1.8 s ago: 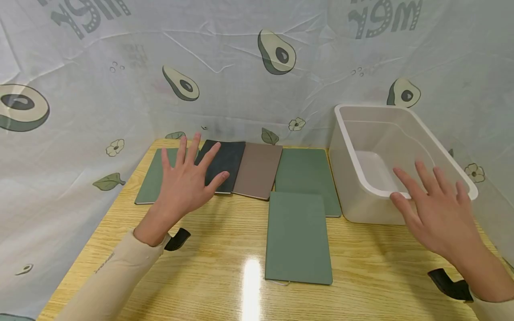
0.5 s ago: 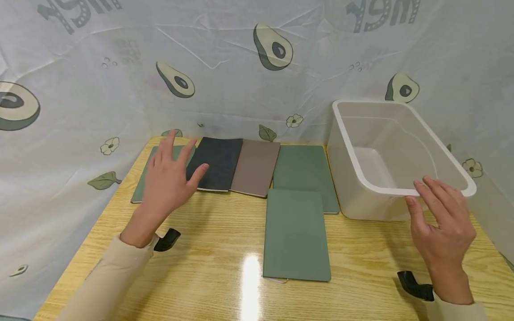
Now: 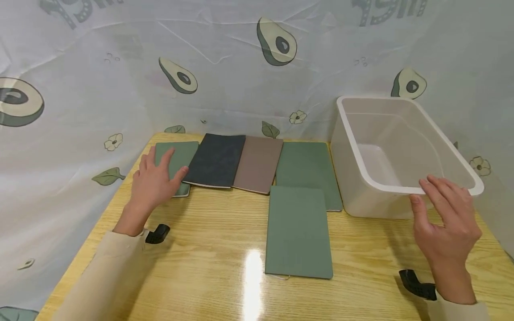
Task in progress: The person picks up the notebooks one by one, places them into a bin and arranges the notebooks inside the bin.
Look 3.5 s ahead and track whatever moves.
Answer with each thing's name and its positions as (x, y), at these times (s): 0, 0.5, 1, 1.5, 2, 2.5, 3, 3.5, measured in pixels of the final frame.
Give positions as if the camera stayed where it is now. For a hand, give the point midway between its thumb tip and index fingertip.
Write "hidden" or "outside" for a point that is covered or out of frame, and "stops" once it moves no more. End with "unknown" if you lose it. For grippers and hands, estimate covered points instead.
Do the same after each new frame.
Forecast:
left hand: (174, 159) (174, 173) (172, 174) (171, 174) (157, 173) (145, 175) (143, 172) (141, 164)

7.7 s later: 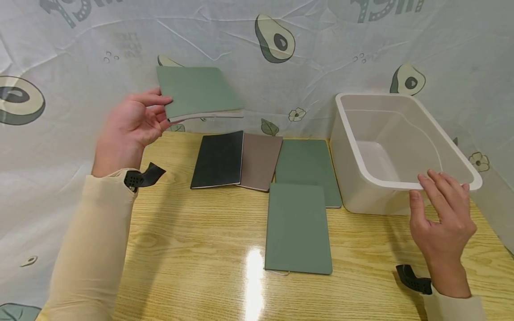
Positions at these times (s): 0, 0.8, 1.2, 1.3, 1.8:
green notebook: (199, 92) (248, 90) (278, 90) (286, 91) hidden
left hand: (164, 90) (213, 89) (244, 89) (252, 90) unknown

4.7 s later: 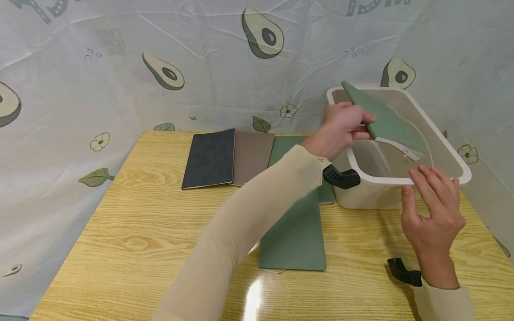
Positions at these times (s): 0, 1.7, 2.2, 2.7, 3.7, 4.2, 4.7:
green notebook: (385, 121) hidden (362, 161) stops

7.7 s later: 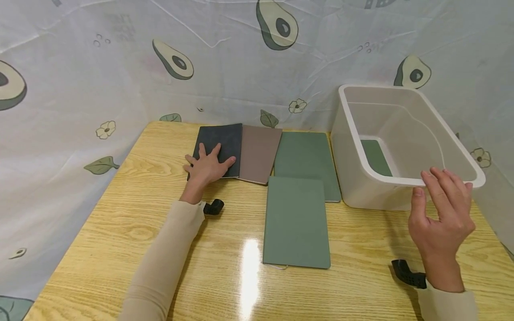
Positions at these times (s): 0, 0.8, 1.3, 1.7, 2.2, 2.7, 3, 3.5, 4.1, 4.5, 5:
black notebook: (218, 150) (220, 150) (220, 150) (225, 150) (229, 149) (232, 142) (237, 137) (242, 134) (240, 122) (246, 111) (252, 96)
left hand: (220, 150) (219, 149) (205, 146) (196, 148) (200, 149) (202, 138) (207, 133) (208, 130) (205, 120) (205, 108) (210, 91)

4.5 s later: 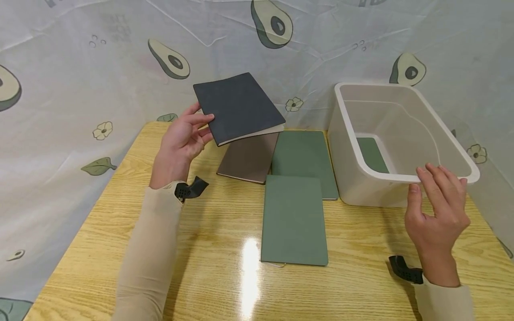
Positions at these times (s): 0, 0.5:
black notebook: (239, 108) (243, 92)
left hand: (202, 107) (206, 90)

